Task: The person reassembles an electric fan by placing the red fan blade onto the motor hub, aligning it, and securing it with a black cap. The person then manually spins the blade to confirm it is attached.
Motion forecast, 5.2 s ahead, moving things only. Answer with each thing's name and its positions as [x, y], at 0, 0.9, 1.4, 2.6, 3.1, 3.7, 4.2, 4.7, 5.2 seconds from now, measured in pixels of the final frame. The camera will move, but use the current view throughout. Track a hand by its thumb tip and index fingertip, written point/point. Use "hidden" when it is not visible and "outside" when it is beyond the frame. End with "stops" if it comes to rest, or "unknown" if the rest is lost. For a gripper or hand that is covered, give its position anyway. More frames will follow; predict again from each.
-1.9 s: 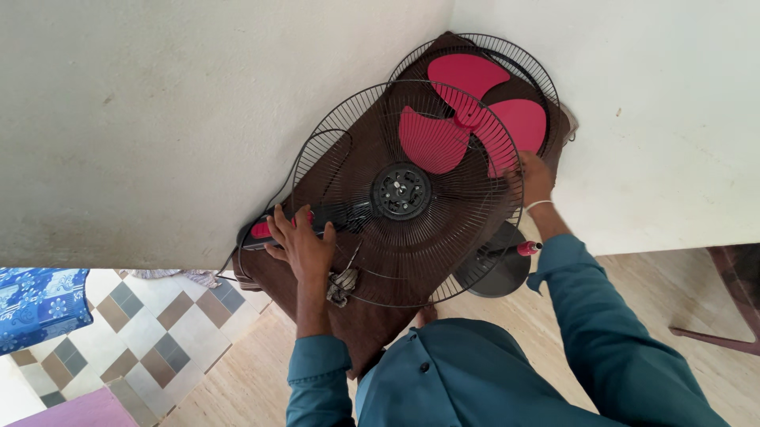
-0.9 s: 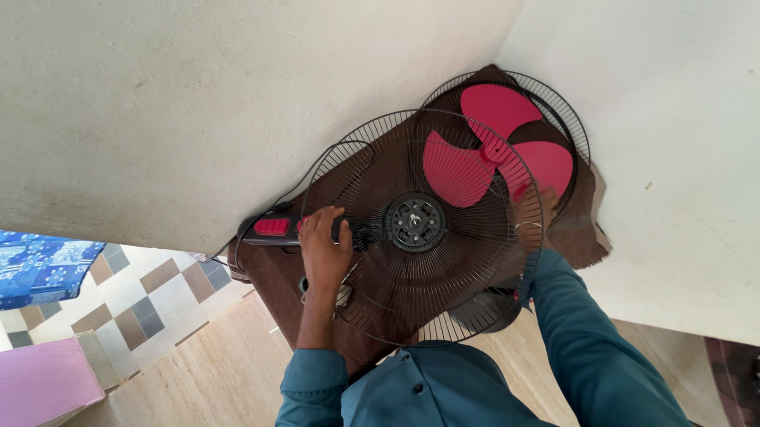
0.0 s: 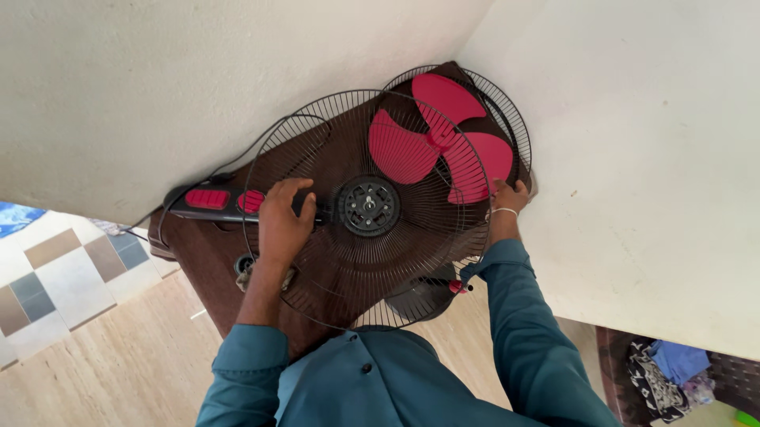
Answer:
red three-bladed fan blade: [442, 136] [518, 109] [552, 82] [325, 199] [312, 223] [313, 238] [302, 229] [296, 239] [290, 196]
left hand: [311, 197]/[307, 182] [333, 198]/[332, 181] [324, 194]/[320, 176] [285, 197]/[314, 165] [278, 230]/[299, 182] [243, 206]/[259, 151] [227, 209]/[250, 154] [245, 284]/[276, 204] [282, 214]/[287, 170]
right hand: [496, 172]/[518, 171] [580, 157]/[583, 161] [634, 170]/[634, 168] [375, 308]/[352, 304] [361, 298]/[356, 274] [306, 261]/[302, 229] [317, 242]/[317, 230] [298, 273]/[312, 257] [374, 256]/[389, 237]

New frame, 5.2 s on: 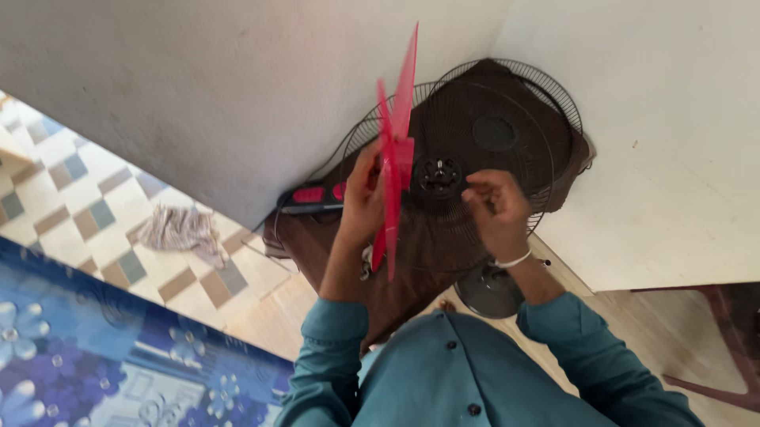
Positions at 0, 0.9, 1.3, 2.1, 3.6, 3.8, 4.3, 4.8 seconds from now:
red three-bladed fan blade: [395, 161] [443, 145] [451, 131] [432, 142] [381, 146] [380, 145] [393, 144] [414, 144]
left hand: [395, 170]/[392, 142] [455, 161]/[430, 112] [451, 156]/[429, 111] [423, 194]/[402, 146] [394, 172]/[370, 134] [392, 170]/[370, 135] [406, 178]/[380, 122] [403, 173]/[424, 137]
right hand: [463, 195]/[472, 179] [517, 176]/[514, 160] [507, 210]/[509, 191] [440, 263]/[426, 249] [420, 267]/[418, 240] [420, 274]/[414, 244] [416, 280]/[413, 247] [427, 258]/[439, 205]

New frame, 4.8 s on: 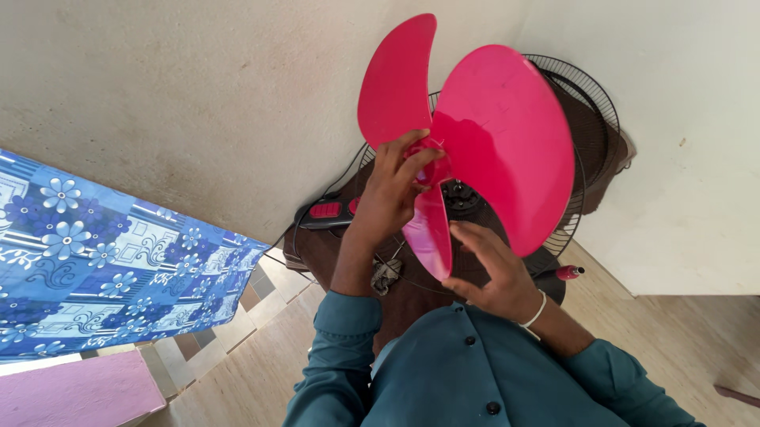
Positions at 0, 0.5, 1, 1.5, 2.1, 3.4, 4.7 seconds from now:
red three-bladed fan blade: [427, 160] [453, 167] [451, 166] [456, 166] [456, 169] [456, 173] [454, 175]
left hand: [417, 189]/[438, 154] [440, 194]/[465, 154] [434, 189]/[462, 156] [435, 187]/[464, 154] [433, 187]/[466, 157] [433, 187]/[466, 162] [434, 189]/[466, 164]
right hand: [444, 282]/[455, 226] [458, 257]/[467, 213] [453, 262]/[463, 212] [455, 261]/[463, 211] [452, 269]/[454, 221] [453, 275]/[446, 242] [451, 273]/[442, 245]

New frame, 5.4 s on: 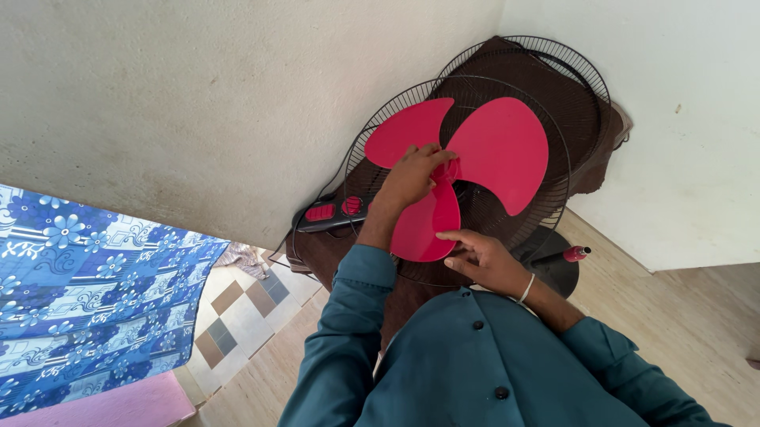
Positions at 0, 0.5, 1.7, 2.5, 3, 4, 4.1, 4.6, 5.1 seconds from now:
left hand: [429, 183]/[454, 154] [423, 174]/[446, 137] [420, 179]/[449, 146] [426, 184]/[454, 152] [432, 181]/[451, 146] [439, 178]/[441, 138] [443, 178]/[441, 139] [449, 172]/[436, 135] [447, 177]/[441, 139]
right hand: [448, 262]/[437, 235] [451, 266]/[443, 218] [448, 274]/[437, 244] [447, 269]/[436, 245] [446, 266]/[437, 243] [440, 263]/[432, 239] [441, 258]/[434, 234] stops

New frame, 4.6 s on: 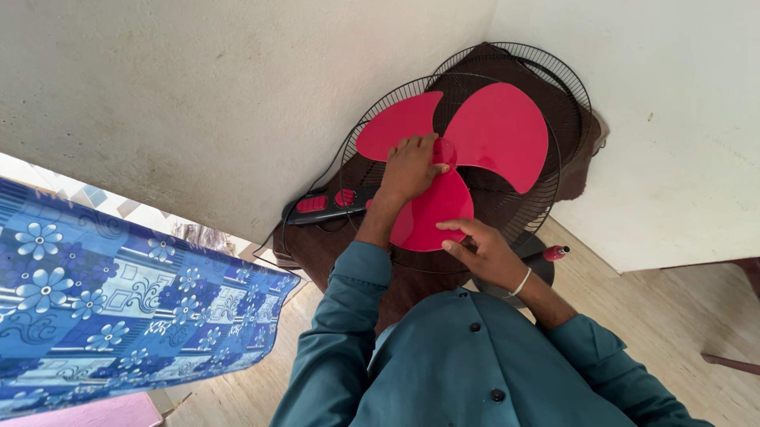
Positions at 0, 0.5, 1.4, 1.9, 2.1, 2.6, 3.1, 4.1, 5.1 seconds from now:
red three-bladed fan blade: [441, 154] [442, 159] [433, 155] [432, 153] [426, 153] [405, 139] [395, 133] [407, 124] [434, 145]
left hand: [447, 169]/[433, 133] [445, 174]/[439, 137] [439, 169]/[422, 130] [418, 152]/[399, 153] [387, 158]/[374, 181] [413, 151]/[384, 111] [379, 163]/[387, 141] [403, 153]/[393, 104] [448, 154]/[430, 128]
right hand: [445, 246]/[439, 226] [440, 252]/[434, 226] [450, 239]/[438, 225] [478, 222]/[466, 212] [483, 219]/[470, 215] [476, 230]/[461, 220] [413, 294]/[404, 277] [432, 268]/[417, 252] [458, 232]/[452, 223]

